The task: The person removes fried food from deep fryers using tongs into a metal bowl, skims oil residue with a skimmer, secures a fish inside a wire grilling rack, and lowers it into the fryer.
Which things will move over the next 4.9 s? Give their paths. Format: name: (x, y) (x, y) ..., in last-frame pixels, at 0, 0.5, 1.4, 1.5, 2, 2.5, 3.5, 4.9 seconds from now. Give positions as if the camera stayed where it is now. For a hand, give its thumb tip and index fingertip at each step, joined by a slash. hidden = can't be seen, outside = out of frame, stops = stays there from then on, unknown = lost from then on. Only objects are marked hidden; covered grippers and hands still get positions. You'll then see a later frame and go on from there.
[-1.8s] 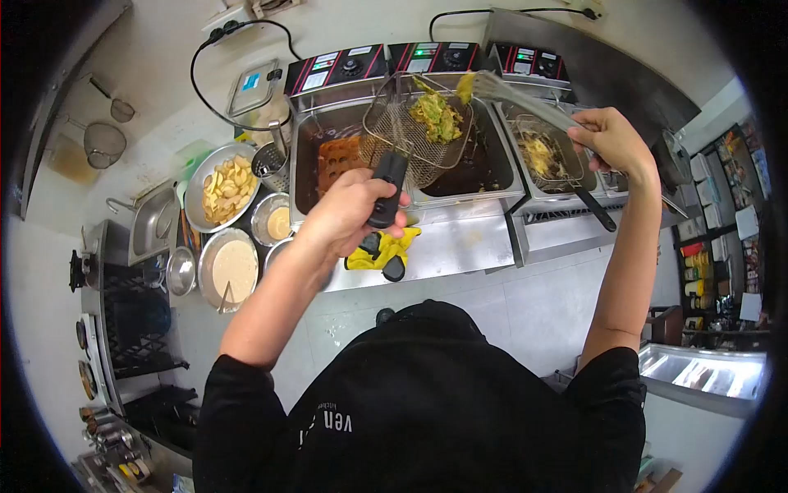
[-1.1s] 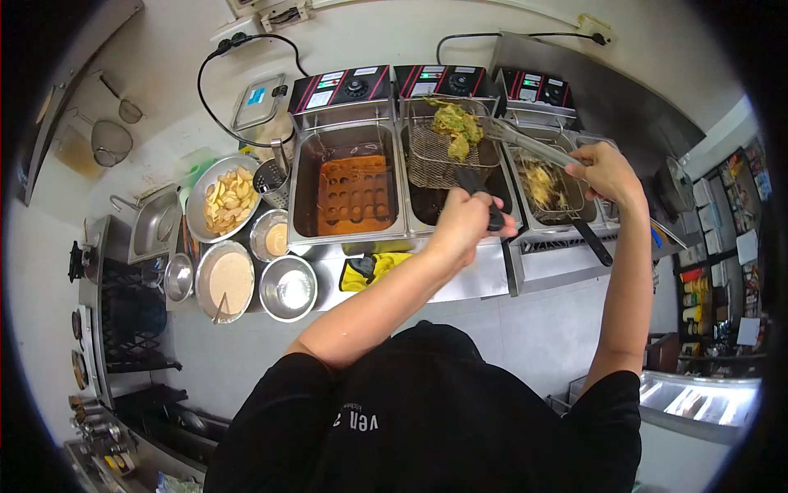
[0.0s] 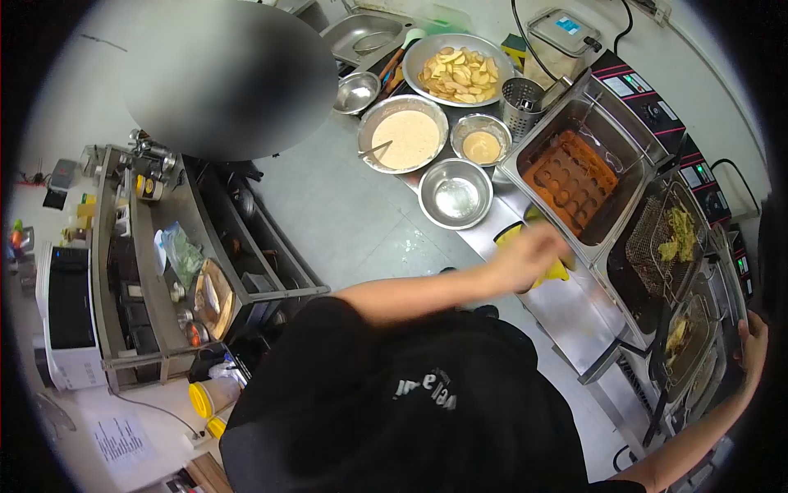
metal tongs: (734, 290) (729, 293) (714, 270) (713, 269) (705, 262) (695, 245) (729, 257) (728, 241)
stainless steel bowl: (456, 194) (456, 195) (513, 208) (528, 207) (549, 201) (569, 199) (642, 196) (643, 204)
green vegetable fritter: (681, 227) (681, 227) (680, 222) (678, 220) (669, 219) (662, 216) (620, 194) (617, 201)
green vegetable fritter: hidden hidden hidden hidden hidden (690, 220) (690, 220) (698, 203)
left hand: (558, 248)/(560, 247) (431, 201)/(433, 189) (475, 184)/(478, 179) (491, 181)/(494, 177) (513, 174)/(515, 169) (536, 173)/(539, 169) (613, 172)/(616, 168) (616, 184)/(616, 176)
right hand: (745, 316)/(752, 306) (732, 330)/(743, 324) (722, 307)/(731, 293) (722, 304)/(731, 291) (713, 299)/(720, 285) (714, 278)/(715, 264) (749, 298)/(754, 270) (755, 295)/(754, 272)

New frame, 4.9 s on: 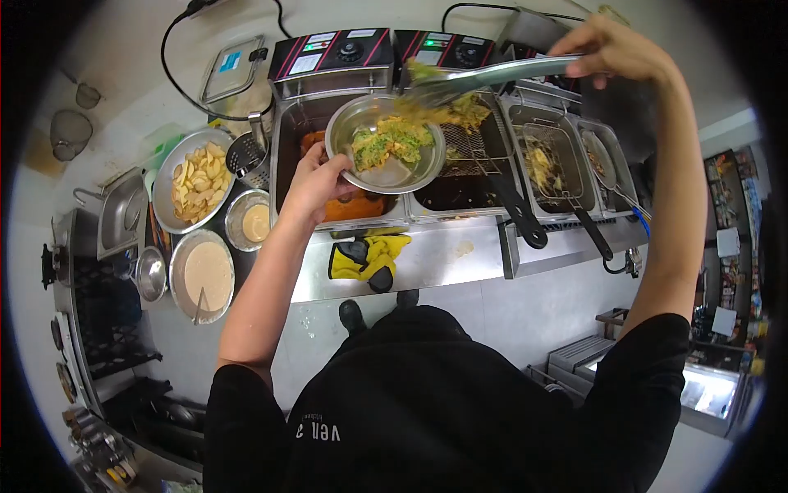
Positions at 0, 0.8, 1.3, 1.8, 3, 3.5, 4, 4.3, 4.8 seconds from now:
metal tongs: (492, 76) (501, 95) (539, 80) (516, 84) (671, 292) outside outside outside outside
stainless steel bowl: (385, 144) (374, 152) (379, 148) (391, 139) (540, 202) outside outside outside hidden
green vegetable fritter: (384, 145) (368, 156) (369, 151) (379, 143) (524, 200) outside outside outside hidden
green vegetable fritter: (425, 89) (393, 136) (397, 135) hidden hidden hidden hidden hidden hidden
green vegetable fritter: (468, 112) (467, 112) (463, 104) (408, 129) (554, 198) outside hidden hidden hidden
left hand: (348, 158)/(346, 148) (335, 171)/(334, 159) (342, 162)/(340, 151) (355, 157)/(353, 146) (493, 178)/(490, 147) outside/(616, 488) outside outside (513, 443)/(526, 425)
right hand: (569, 79)/(548, 65) (535, 87)/(536, 84) (597, 80)/(583, 73) (573, 95)/(560, 86) (687, 352)/(693, 323) outside outside outside outside/(555, 490)

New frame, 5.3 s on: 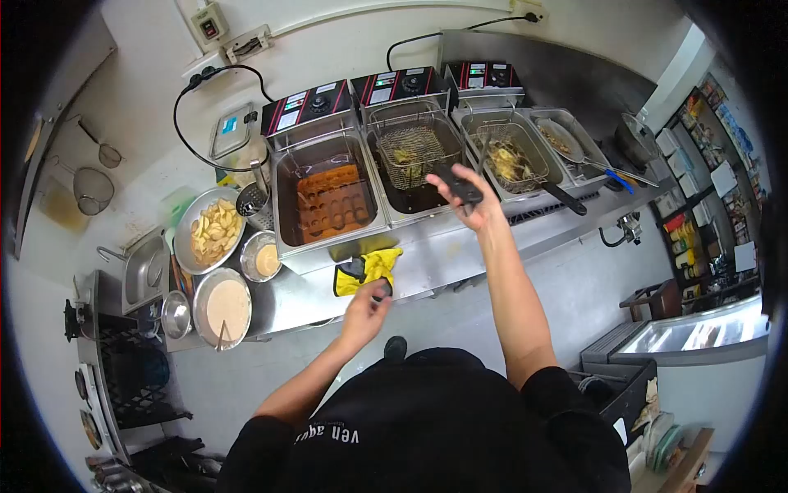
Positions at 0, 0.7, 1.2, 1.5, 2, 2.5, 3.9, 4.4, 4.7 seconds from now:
wire fryer basket with black handle: (414, 148) (597, 249) outside outside outside (590, 490) (332, 165) (339, 164) (339, 164)
metal tongs: (478, 166) (628, 372) outside outside outside outside (365, 167) (533, 143) (548, 146)
left hand: (391, 302)/(385, 283) (496, 320)/(503, 309) (524, 442)/(538, 436) (511, 484)/(526, 479) outside (509, 492)/(523, 484) (240, 357)/(290, 363) (381, 208)/(382, 202) (495, 199)/(483, 184)
right hand: (462, 162)/(441, 174) (583, 415)/(590, 392) outside outside outside outside (319, 208)/(315, 213) (556, 159)/(556, 136) (574, 163)/(570, 158)

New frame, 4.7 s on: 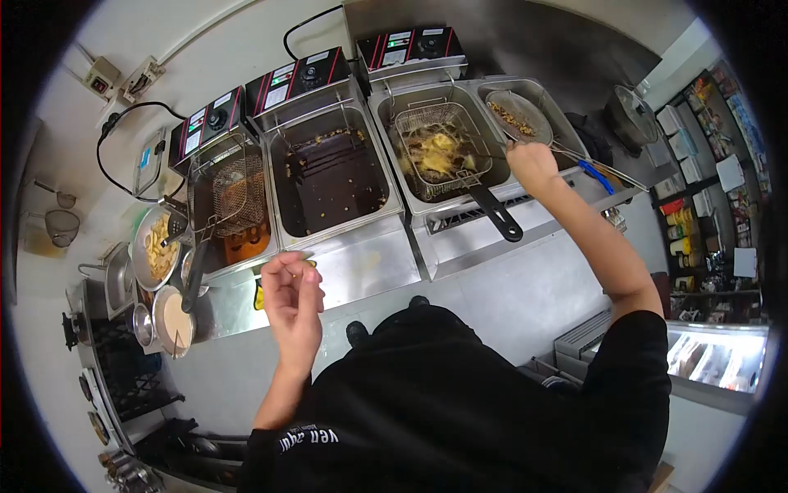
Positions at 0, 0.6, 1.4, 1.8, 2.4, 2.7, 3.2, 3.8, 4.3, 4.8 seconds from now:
metal tongs: (483, 138) (464, 143) (460, 152) (461, 148) (465, 149) (476, 149) (453, 144) (436, 149) (435, 150) (445, 147)
left hand: (313, 273)/(299, 254) (319, 291)/(303, 275) (312, 307)/(295, 292) (371, 296)/(358, 279) (370, 296)/(359, 279) (370, 296)/(357, 279) (375, 297)/(364, 280) (368, 299)/(356, 282) stops
right hand: (519, 161)/(515, 153) (496, 158)/(493, 150) (491, 165)/(490, 165) (491, 158)/(492, 159) (487, 165)/(493, 158) (499, 159)/(505, 163) (481, 161)/(481, 161) (469, 161)/(468, 162) (470, 161)/(468, 163) (469, 156)/(472, 157)

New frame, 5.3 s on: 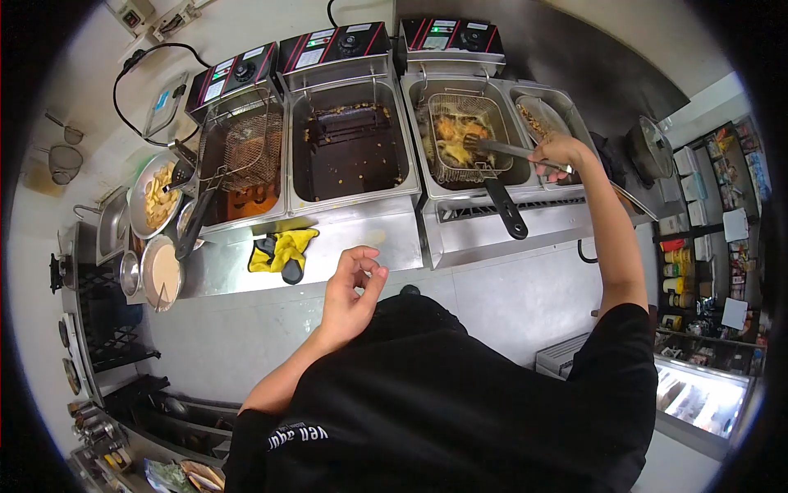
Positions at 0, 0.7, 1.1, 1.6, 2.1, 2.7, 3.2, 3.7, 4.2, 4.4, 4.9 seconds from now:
metal tongs: (511, 150) (504, 158) (504, 142) (510, 152) (511, 132) (490, 152) (402, 177) (173, 134) (194, 151) (201, 157) (212, 161)
round mesh skimmer: (542, 121) (542, 121) (542, 121) (542, 121) (542, 121) (542, 121) (542, 124) (563, 114) (403, 127) (370, 152) (351, 139)
left hand: (384, 273)/(375, 255) (392, 273)/(385, 255) (393, 275)/(384, 255) (394, 275)/(385, 255) (415, 254)/(410, 236) (487, 199)/(489, 209) (385, 214)/(397, 230) (168, 187)/(175, 197) (188, 164)/(176, 178) (198, 167)/(190, 181) (210, 172)/(196, 171)
right hand: (530, 156)/(537, 162) (526, 164)/(527, 166) (534, 159)/(534, 149) (546, 163)/(543, 160) (532, 161)/(539, 162) (484, 237)/(509, 185) (620, 198)/(628, 198) (650, 189)/(659, 189) (552, 168)/(558, 148) (463, 166)/(476, 148) (411, 183)/(430, 174)

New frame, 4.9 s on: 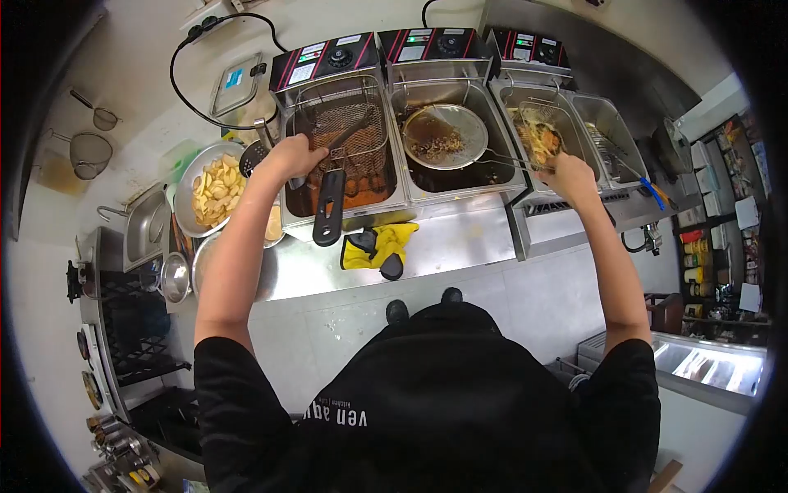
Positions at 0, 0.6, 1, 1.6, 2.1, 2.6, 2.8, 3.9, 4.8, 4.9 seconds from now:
round mesh skimmer: (445, 137) (446, 146) (453, 157) (445, 134) (444, 139) (454, 161) (451, 158) (449, 151) (445, 136) (444, 130)
left hand: (328, 153)/(300, 153) (299, 192)/(278, 188) (339, 221)/(318, 207) outside (355, 229)/(322, 206) (353, 222)/(332, 197) (357, 222)/(337, 201) (364, 222)/(343, 205) (366, 220)/(345, 200) (369, 220)/(348, 200)
right hand: (540, 178)/(552, 172) (565, 156)/(565, 144) (576, 177)/(580, 167) (549, 178)/(562, 174) (561, 156)/(560, 139) (580, 178)/(584, 171) (560, 176)/(573, 171) (569, 158)/(568, 144) (551, 179)/(558, 173) (555, 177)/(563, 170)

